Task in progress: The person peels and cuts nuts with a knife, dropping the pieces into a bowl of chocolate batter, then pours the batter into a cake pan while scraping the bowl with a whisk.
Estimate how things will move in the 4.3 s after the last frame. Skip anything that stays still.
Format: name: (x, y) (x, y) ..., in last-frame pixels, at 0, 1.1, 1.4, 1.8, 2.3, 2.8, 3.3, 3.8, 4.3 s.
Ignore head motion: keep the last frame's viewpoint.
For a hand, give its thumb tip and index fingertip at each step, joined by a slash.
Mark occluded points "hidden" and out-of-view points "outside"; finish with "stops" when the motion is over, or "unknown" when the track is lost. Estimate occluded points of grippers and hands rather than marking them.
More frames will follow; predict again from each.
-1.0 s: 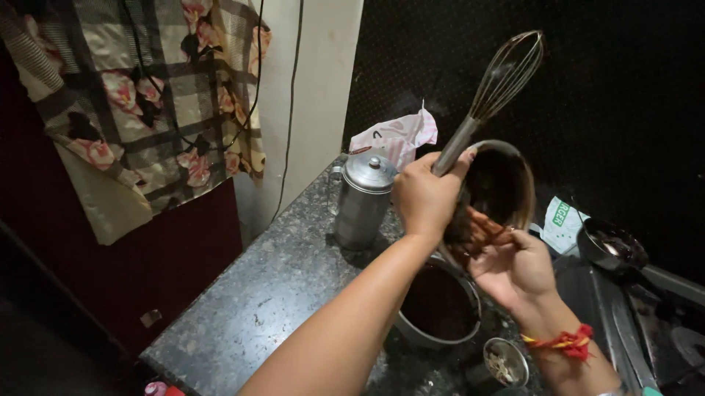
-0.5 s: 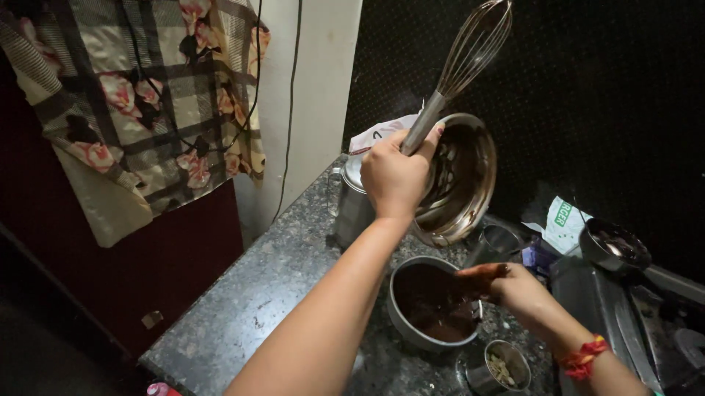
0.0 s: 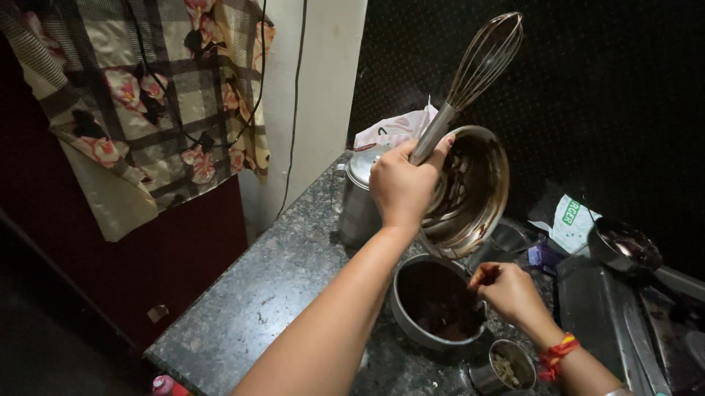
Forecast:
metal balloon whisk: (462, 92) (443, 104) (429, 105) (434, 99) (497, 86) (509, 62) (549, 39) (582, 47) (606, 45)
steel mixing bowl: (463, 192) (461, 205) (461, 207) (478, 206) (531, 220) (547, 196) (548, 183) (551, 181) (558, 181)
left hand: (450, 137)/(430, 157) (443, 149)/(426, 175) (432, 152)/(421, 172) (445, 147)/(434, 160) (500, 145)/(491, 156) (516, 123)/(507, 133) (539, 105)/(531, 112) (553, 111)/(540, 119) (569, 109)/(542, 122)
right hand: (481, 290)/(475, 285) (487, 297)/(481, 286) (498, 293)/(496, 280) (564, 195)/(542, 185) (502, 199)/(507, 208) (496, 204)/(491, 180) (502, 240)/(496, 234) (509, 203)/(502, 181) (516, 196)/(515, 176)

